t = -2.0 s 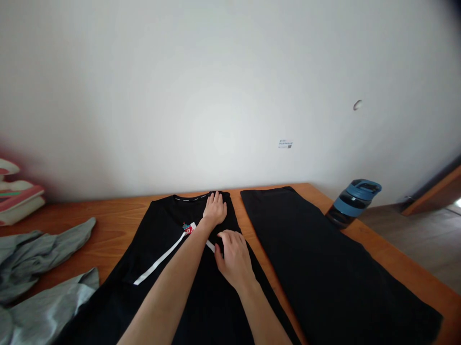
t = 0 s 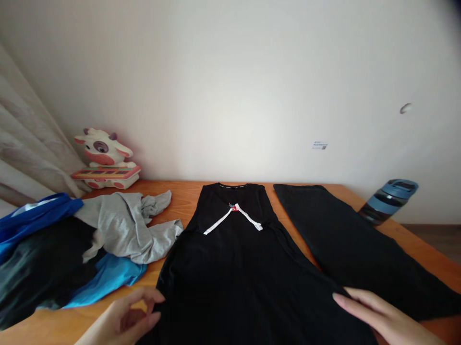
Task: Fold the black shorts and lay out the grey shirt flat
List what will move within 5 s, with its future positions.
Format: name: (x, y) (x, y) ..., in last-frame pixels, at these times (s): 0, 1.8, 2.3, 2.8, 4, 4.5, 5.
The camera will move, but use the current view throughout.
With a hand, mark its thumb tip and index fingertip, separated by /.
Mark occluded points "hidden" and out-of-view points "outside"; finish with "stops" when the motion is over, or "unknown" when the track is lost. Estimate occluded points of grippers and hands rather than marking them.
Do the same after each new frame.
black garment with white trim: (241, 273) (244, 251) (217, 263) (225, 254) (231, 238) hidden hidden
left hand: (160, 296)/(161, 289) (200, 220)/(194, 218) (153, 252)/(151, 243) (186, 211)/(174, 209) (155, 270)/(178, 268) unknown
right hand: (339, 293)/(338, 291) (296, 225)/(299, 230) (272, 226)/(276, 224) (278, 213)/(280, 206) (301, 280)/(275, 269) unknown

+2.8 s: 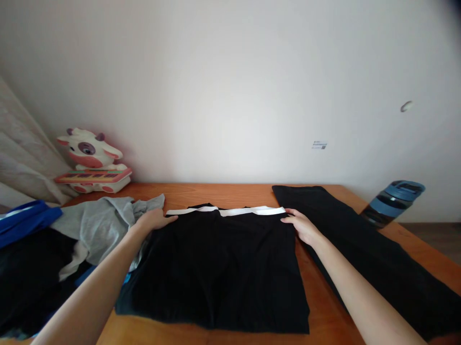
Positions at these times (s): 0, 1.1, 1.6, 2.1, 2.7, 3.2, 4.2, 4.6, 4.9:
black garment with white trim: (222, 264) (228, 248) hidden hidden (229, 277) (226, 275) (249, 263) stops
left hand: (179, 217)/(166, 216) (142, 288)/(169, 284) unknown
right hand: (277, 217)/(279, 210) (305, 295)/(276, 283) unknown

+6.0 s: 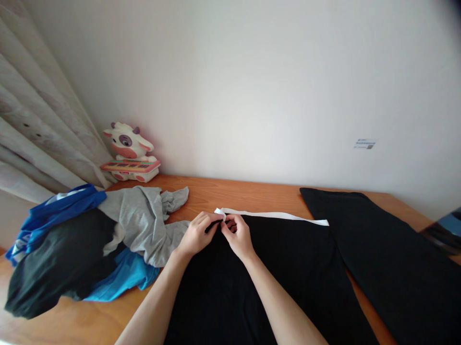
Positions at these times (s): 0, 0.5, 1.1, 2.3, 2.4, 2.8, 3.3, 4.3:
black garment with white trim: (277, 273) (279, 271) (267, 272) (253, 279) stops
left hand: (217, 223)/(223, 219) (215, 220)/(221, 216) (193, 209)/(196, 203) (221, 223)/(220, 214) (222, 224)/(220, 214) (222, 225)/(220, 214) (223, 224)/(220, 214) (222, 219)/(222, 210)
right hand: (222, 223)/(224, 220) (225, 220)/(224, 218) (229, 219)/(228, 218) (320, 227)/(317, 217) (322, 224)/(319, 216) (324, 222)/(321, 218) (328, 211)/(324, 212) (292, 224)/(297, 213)

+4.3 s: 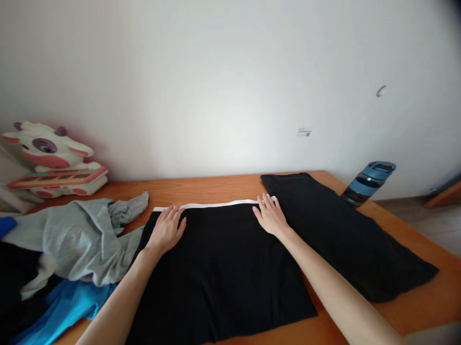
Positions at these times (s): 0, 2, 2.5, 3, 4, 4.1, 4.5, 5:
black garment with white trim: (222, 268) (216, 278) (228, 266) (305, 205) (349, 226) (352, 228) (353, 225) (330, 220)
left hand: (187, 219)/(187, 210) (142, 260)/(149, 262) (177, 229)/(180, 244) (249, 143)/(242, 149) (365, 269)/(362, 271) (358, 259)/(356, 248) (326, 271)/(321, 244) (257, 261)/(265, 249)
right hand: (254, 210)/(258, 199) (270, 230)/(266, 236) (270, 217)/(266, 224) (371, 210)/(356, 203) unknown

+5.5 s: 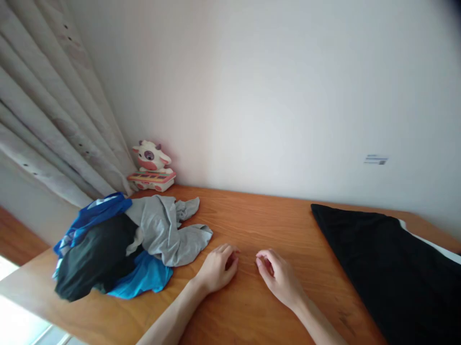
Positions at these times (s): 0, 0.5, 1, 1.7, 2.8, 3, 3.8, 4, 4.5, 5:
grey shirt: (167, 226) (167, 226) (167, 230) (233, 235) (264, 246) (267, 250) (258, 242) (272, 246) (335, 247) (320, 262)
left hand: (234, 261)/(240, 256) (199, 231)/(199, 220) (169, 226)/(168, 225) (283, 298)/(288, 277) (264, 271)/(267, 257) (240, 239)/(237, 228) (211, 216)/(220, 216) (249, 251)/(259, 247) (250, 249)/(249, 246) (259, 229)/(264, 236)
right hand: (259, 260)/(257, 260) (255, 273)/(253, 270) (254, 274)/(254, 278) (282, 247)/(278, 243) (268, 270)/(272, 243) (297, 249)/(297, 241) (316, 250)/(314, 240) (263, 262)/(270, 241) (388, 236)/(388, 234) (328, 282)/(323, 268)

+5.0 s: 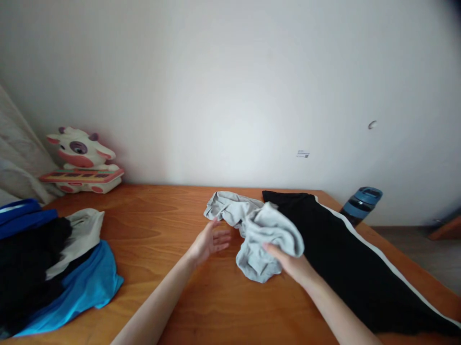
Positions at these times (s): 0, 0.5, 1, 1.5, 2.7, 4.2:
grey shirt: (261, 233) (196, 243) (188, 237) (205, 220) (214, 242) (207, 266)
left hand: (217, 218)/(223, 223) (171, 210)/(166, 206) (189, 260)/(195, 254) (143, 186)/(144, 194) (170, 227)/(168, 226) (164, 193)/(165, 192)
right hand: (265, 246)/(262, 237) (251, 254)/(249, 246) (241, 243)/(238, 239) (275, 187)/(274, 196) (266, 225)/(262, 214) (276, 215)/(277, 208)

